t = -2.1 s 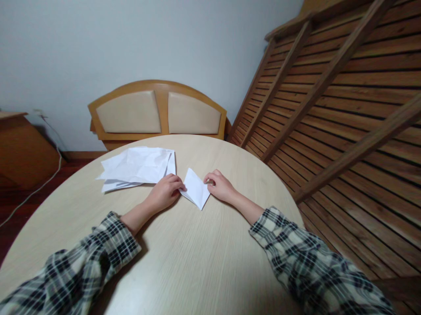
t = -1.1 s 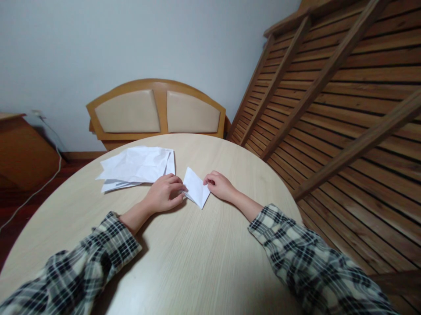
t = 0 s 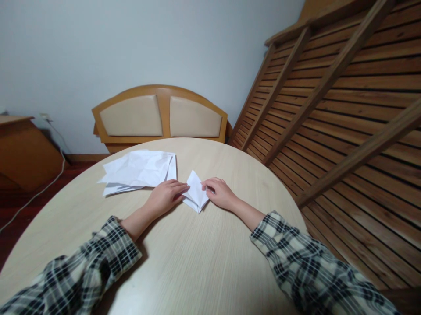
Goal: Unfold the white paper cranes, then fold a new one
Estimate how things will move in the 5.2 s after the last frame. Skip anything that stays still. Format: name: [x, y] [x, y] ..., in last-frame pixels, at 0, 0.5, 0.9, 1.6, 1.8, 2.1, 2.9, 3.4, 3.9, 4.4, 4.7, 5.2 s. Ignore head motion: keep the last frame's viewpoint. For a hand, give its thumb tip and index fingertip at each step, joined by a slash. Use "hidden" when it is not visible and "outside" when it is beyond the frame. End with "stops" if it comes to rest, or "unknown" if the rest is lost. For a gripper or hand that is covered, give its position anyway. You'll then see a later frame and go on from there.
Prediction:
left hand: [183, 194]/[190, 188] [184, 191]/[188, 188] [183, 189]/[185, 189] [182, 185]/[177, 194] [183, 184]/[178, 193] [184, 184]/[179, 194] [189, 175]/[191, 181] [190, 171]/[187, 185] [177, 172]/[183, 171] [185, 184]/[190, 182] [191, 190]/[190, 191] [188, 190]/[183, 194]
right hand: [208, 190]/[202, 191] [203, 190]/[197, 192] [203, 193]/[197, 190] [203, 183]/[206, 191] [203, 181]/[205, 190] [203, 182]/[205, 191] [201, 183]/[202, 188] [200, 184]/[201, 189] [203, 183]/[204, 190] [204, 182]/[204, 189] [202, 183]/[201, 190] [203, 179]/[200, 190]

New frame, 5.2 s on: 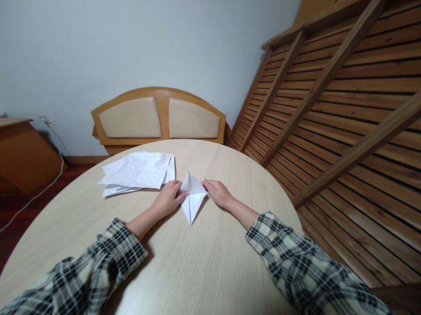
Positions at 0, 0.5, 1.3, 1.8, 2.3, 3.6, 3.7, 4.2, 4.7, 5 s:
left hand: [187, 192]/[183, 195] [187, 192]/[183, 195] [187, 193]/[183, 195] [187, 193]/[183, 195] [189, 195]/[187, 193] [188, 192]/[187, 197] [188, 190]/[184, 198] [186, 192]/[190, 181] [187, 192]/[192, 188] [187, 193]/[192, 186]
right hand: [202, 180]/[199, 191] [206, 194]/[196, 192] [198, 193]/[195, 192] [197, 193]/[197, 192] [194, 192]/[199, 194] [194, 189]/[198, 196] [194, 188]/[199, 196] [197, 191]/[193, 181] [196, 191]/[190, 183] [195, 191]/[189, 184]

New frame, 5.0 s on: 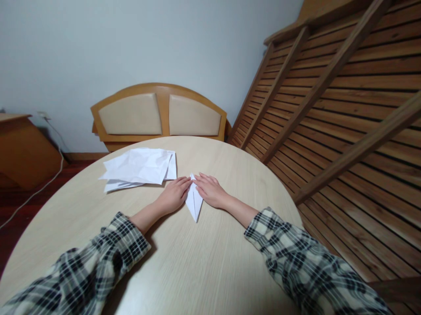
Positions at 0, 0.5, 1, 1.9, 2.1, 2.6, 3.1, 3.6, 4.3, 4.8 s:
white folded origami paper: [194, 198] [194, 203] [193, 204] [193, 203] [191, 200] [196, 187] stops
left hand: [188, 189]/[193, 182] [189, 189]/[192, 187] [188, 191]/[192, 183] [192, 192]/[192, 185] [191, 189]/[190, 184] [198, 199]/[194, 192] [189, 192]/[196, 191] [193, 193]/[191, 188] [192, 192]/[193, 189] [190, 189]/[189, 189]
right hand: [197, 187]/[190, 180] [194, 192]/[190, 186] [193, 194]/[189, 183] [193, 193]/[188, 186] [194, 192]/[190, 185] [204, 182]/[199, 180] [209, 182]/[205, 179] [205, 187]/[203, 186] [199, 188]/[196, 189] [199, 187]/[198, 189]

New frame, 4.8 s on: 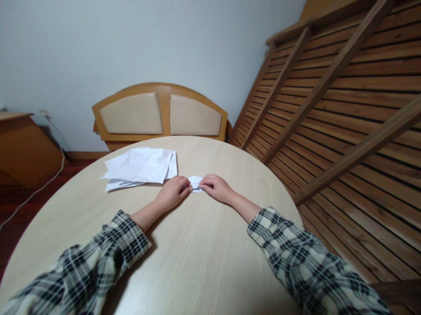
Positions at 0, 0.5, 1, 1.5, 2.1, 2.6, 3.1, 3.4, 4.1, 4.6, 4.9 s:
right hand: [200, 186]/[198, 189] [200, 184]/[201, 185] [203, 183]/[199, 186] [199, 184]/[198, 183] [202, 184]/[198, 181] [210, 183]/[199, 183] [206, 185]/[199, 183] [206, 185]/[199, 183] stops

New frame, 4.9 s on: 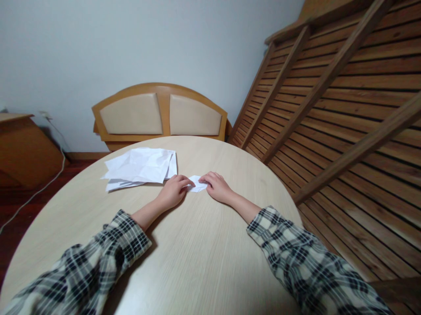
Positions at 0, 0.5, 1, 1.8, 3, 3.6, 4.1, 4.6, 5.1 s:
left hand: [185, 188]/[194, 187] [188, 188]/[194, 187] [192, 190]/[194, 186] [196, 191]/[195, 185] [197, 197]/[196, 183] [193, 192]/[192, 185] [194, 192]/[192, 191] [191, 188]/[191, 188] [186, 189]/[192, 186]
right hand: [209, 186]/[199, 182] [209, 185]/[199, 186] [207, 183]/[197, 183] [204, 186]/[199, 186] [208, 186]/[199, 186] [199, 192]/[199, 189] [199, 189]/[199, 190] [199, 189]/[199, 190] [200, 185]/[202, 188]

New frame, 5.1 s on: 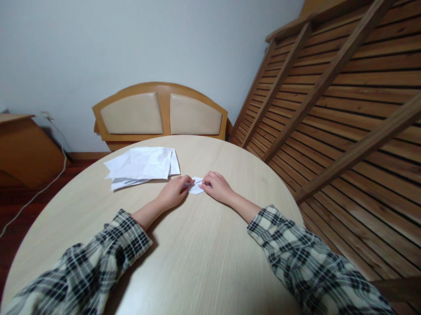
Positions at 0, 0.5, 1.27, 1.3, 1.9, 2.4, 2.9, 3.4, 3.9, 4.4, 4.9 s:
left hand: [187, 188]/[192, 186] [186, 188]/[195, 187] [182, 189]/[193, 187] [182, 190]/[192, 187] [189, 189]/[191, 186] [186, 188]/[192, 186] [188, 189]/[194, 189] [195, 193]/[195, 187] [193, 193]/[194, 188] [193, 190]/[194, 188] [187, 177]/[188, 170]
right hand: [201, 185]/[203, 187] [203, 185]/[202, 185] [211, 186]/[201, 182] [210, 186]/[201, 182] [200, 185]/[202, 183] [199, 187]/[202, 183] [204, 187]/[201, 185] [203, 191]/[203, 188] [202, 188]/[202, 188] [202, 188]/[199, 187] [206, 179]/[202, 179]

